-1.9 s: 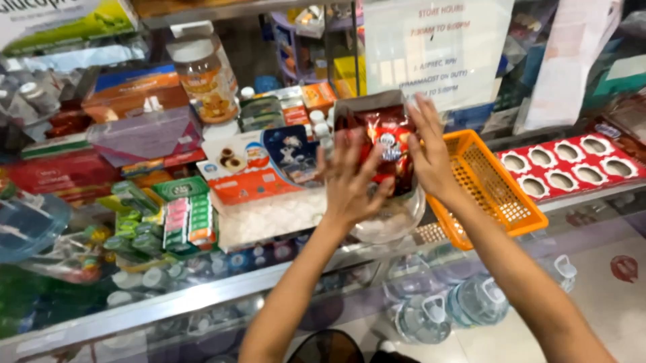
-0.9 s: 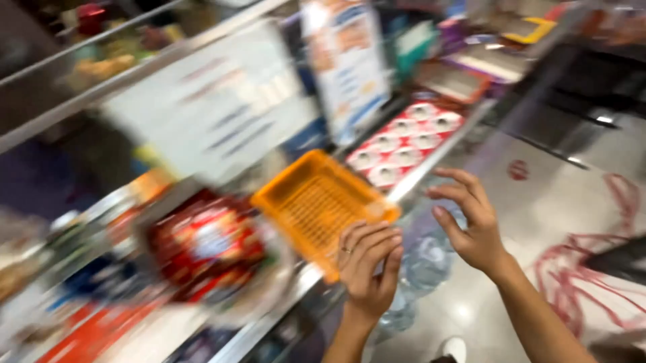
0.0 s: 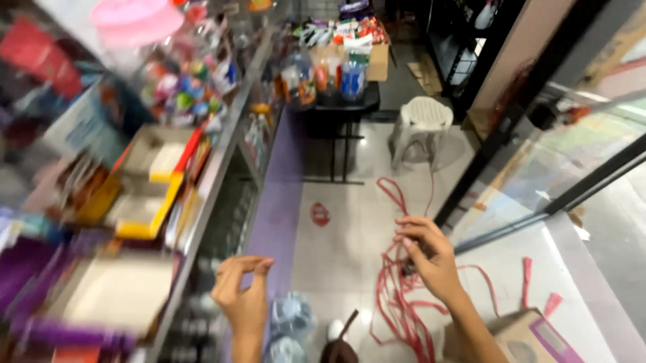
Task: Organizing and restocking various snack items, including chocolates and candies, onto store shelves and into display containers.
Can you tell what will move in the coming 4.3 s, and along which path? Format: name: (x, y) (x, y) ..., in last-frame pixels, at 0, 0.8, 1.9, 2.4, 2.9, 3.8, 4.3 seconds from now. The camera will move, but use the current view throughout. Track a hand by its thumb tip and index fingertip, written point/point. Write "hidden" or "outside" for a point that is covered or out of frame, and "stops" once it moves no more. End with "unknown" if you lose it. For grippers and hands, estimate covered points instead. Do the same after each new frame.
white, green and black seaweed snack pack: hidden (320, 36) (320, 36) (309, 24) (315, 13) (313, 5) (325, 29)
white, green and black seaweed snack pack: hidden (321, 45) (321, 45) (317, 34) (312, 25) (303, 32) (314, 55)
white, green and black seaweed snack pack: hidden (315, 42) (315, 42) (320, 37) (312, 30) (306, 45) (320, 71)
left hand: (270, 258)/(264, 263) (375, 61)/(371, 65) (330, 30)/(319, 21) (317, 27)/(306, 25) (302, 16)/(304, 17) (301, 32)/(298, 26) (324, 56)/(314, 51)
right hand: (406, 243)/(400, 236) (426, 56)/(423, 53) (347, 10)/(344, 8) (324, 39)/(312, 29) (326, 15)/(315, 11) (325, 13)/(311, 1) (342, 24)/(327, 36)

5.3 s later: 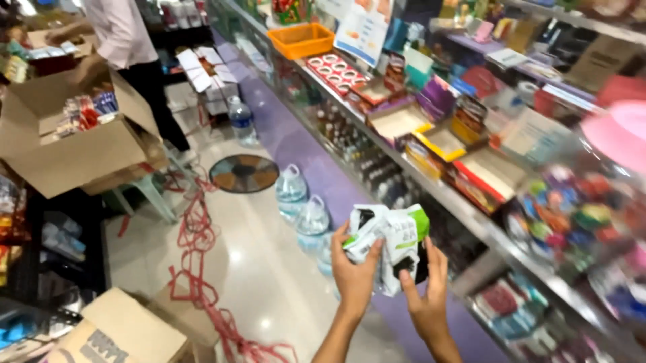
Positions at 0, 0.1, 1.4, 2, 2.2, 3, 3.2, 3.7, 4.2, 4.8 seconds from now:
white, green and black seaweed snack pack: (404, 245) (396, 223) (290, 13) outside outside outside outside outside outside outside
white, green and black seaweed snack pack: (371, 230) (357, 203) (265, 14) (287, 0) outside (285, 19) (286, 33) (300, 26) outside (329, 46)
white, green and black seaweed snack pack: (360, 240) (350, 219) (268, 45) (280, 27) (275, 19) (272, 36) (273, 47) (288, 46) (295, 22) (281, 49)
left hand: (380, 240)/(351, 226) (369, 218)/(340, 206) (254, 23)/(253, 22) outside/(283, 2) outside (274, 15)/(285, 20) (278, 23)/(290, 31) (286, 16)/(299, 24) outside (287, 27)/(294, 33)
right hand: (400, 272)/(426, 237) (393, 242)/(423, 213) (301, 35)/(314, 25) (321, 16)/(333, 8) (315, 15)/(332, 7) (334, 24)/(348, 15) (335, 18)/(350, 11) (332, 18)/(347, 5) outside/(321, 2) (336, 34)/(341, 39)

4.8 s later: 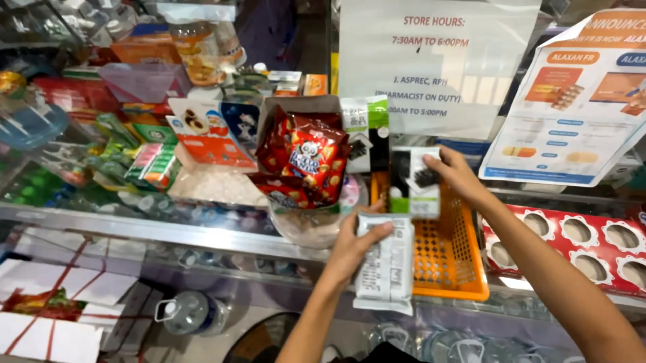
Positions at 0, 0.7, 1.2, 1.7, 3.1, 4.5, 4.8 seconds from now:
white, green and black seaweed snack pack: (364, 131) (373, 153) (391, 112) (394, 159) (310, 170) (387, 144) (361, 142)
white, green and black seaweed snack pack: (415, 182) (427, 162) (421, 154) (460, 188) (364, 126) (366, 106) (366, 106)
white, green and black seaweed snack pack: (385, 261) (389, 252) (388, 246) (387, 249) (347, 255) (379, 230) (382, 238)
left hand: (388, 226)/(382, 216) (383, 216)/(379, 210) (382, 213)/(374, 192) (393, 198)/(385, 175) (328, 206)/(319, 182) (372, 185)/(366, 167) (368, 192)/(367, 175)
right hand: (424, 159)/(420, 157) (433, 128)/(416, 136) (434, 113)/(409, 122) (459, 142)/(431, 150) (367, 140)/(387, 97) (413, 126)/(415, 102) (370, 144)/(368, 114)

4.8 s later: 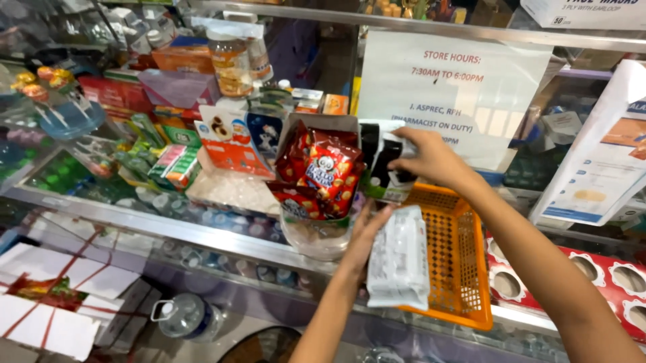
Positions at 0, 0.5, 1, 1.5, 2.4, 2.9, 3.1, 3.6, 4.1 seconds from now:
white, green and black seaweed snack pack: (387, 163) (384, 146) stops
white, green and black seaweed snack pack: (398, 258) (401, 243) (427, 192) (411, 178) (415, 188) (398, 195) stops
left hand: (388, 212)/(386, 196) (385, 201)/(382, 185) (373, 196)/(380, 184) (392, 220)/(389, 216) (408, 233)/(395, 204) (403, 237)/(406, 218) (400, 238)/(404, 220) (408, 247)/(413, 225) (401, 247)/(404, 228)
right hand: (392, 167)/(392, 139) (419, 170)/(412, 150) (451, 200)/(443, 168) (414, 181)/(422, 147) (416, 220)/(420, 199) (413, 220)/(424, 189) (411, 219)/(425, 189) (408, 217)/(414, 204) (423, 204)/(430, 191)

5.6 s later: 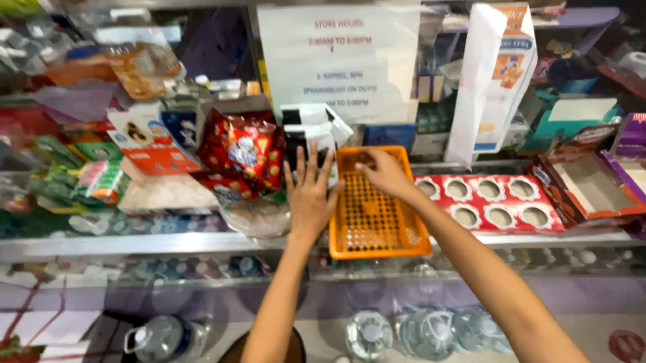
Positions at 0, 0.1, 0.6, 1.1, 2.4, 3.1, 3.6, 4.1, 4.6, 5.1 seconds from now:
white, green and black seaweed snack pack: (306, 119) (306, 119) (307, 118) (297, 126) (317, 146) (277, 142) (338, 170) (333, 180) (327, 187) (327, 187)
white, green and black seaweed snack pack: (328, 119) (328, 119) (329, 112) (350, 119) (342, 142) (354, 145) (337, 141) (335, 140) (333, 146) (328, 147)
white, green and black seaweed snack pack: (309, 144) (312, 151) (324, 153) (343, 160) (330, 153) (278, 153) (324, 188) (316, 183) (319, 225) (319, 221)
left hand: (343, 183)/(331, 151) (346, 186)/(334, 153) (349, 188)/(343, 161) (361, 188)/(340, 149) (345, 163)/(316, 103) (307, 173)/(265, 138) (342, 208)/(306, 159) (338, 196)/(294, 153) (337, 241)/(303, 197) (333, 233)/(306, 197)
right hand: (357, 168)/(359, 151) (346, 157)/(349, 140) (349, 140)/(350, 123) (357, 141)/(361, 112) (339, 164)/(330, 141) (355, 164)/(360, 130) (357, 155)/(349, 139) (341, 195)/(339, 144) (351, 145)/(349, 122) (319, 154)/(322, 129)

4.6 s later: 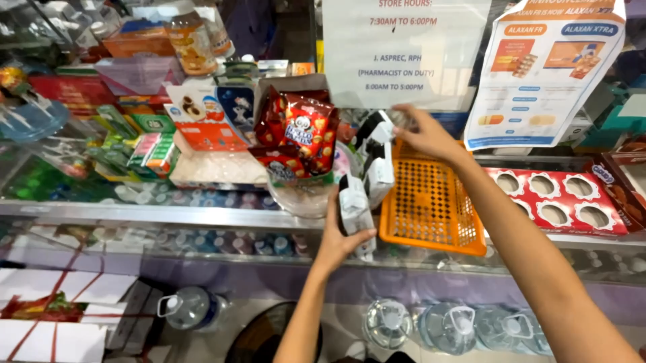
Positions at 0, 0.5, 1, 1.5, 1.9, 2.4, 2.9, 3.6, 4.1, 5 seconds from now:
white, green and black seaweed snack pack: (380, 177) (380, 177) (380, 177) (361, 184) (356, 180) (361, 177) (355, 171) (359, 173) (362, 183) (362, 183)
white, green and black seaweed snack pack: (374, 134) (369, 135) (353, 139) stops
white, green and black seaweed snack pack: (356, 215) (356, 210) (352, 187) (414, 109) (388, 146) (383, 150) (377, 146) (385, 152) (378, 159) (378, 159)
left hand: (374, 232)/(341, 185) (371, 223)/(343, 185) (377, 215)/(325, 157) (384, 210)/(335, 166) (371, 202)/(335, 165) (381, 199)/(344, 143) (376, 193)/(337, 145) (377, 196)/(342, 144) (383, 203)/(333, 152) (400, 270)/(377, 243)
right hand: (392, 134)/(391, 110) (358, 142)/(362, 116) (386, 175)/(374, 132) (418, 120)/(440, 65) (391, 152)/(391, 115) (383, 157)/(378, 121) (373, 153)/(373, 119) (383, 161)/(385, 125) (392, 161)/(396, 109) (511, 188)/(518, 173)

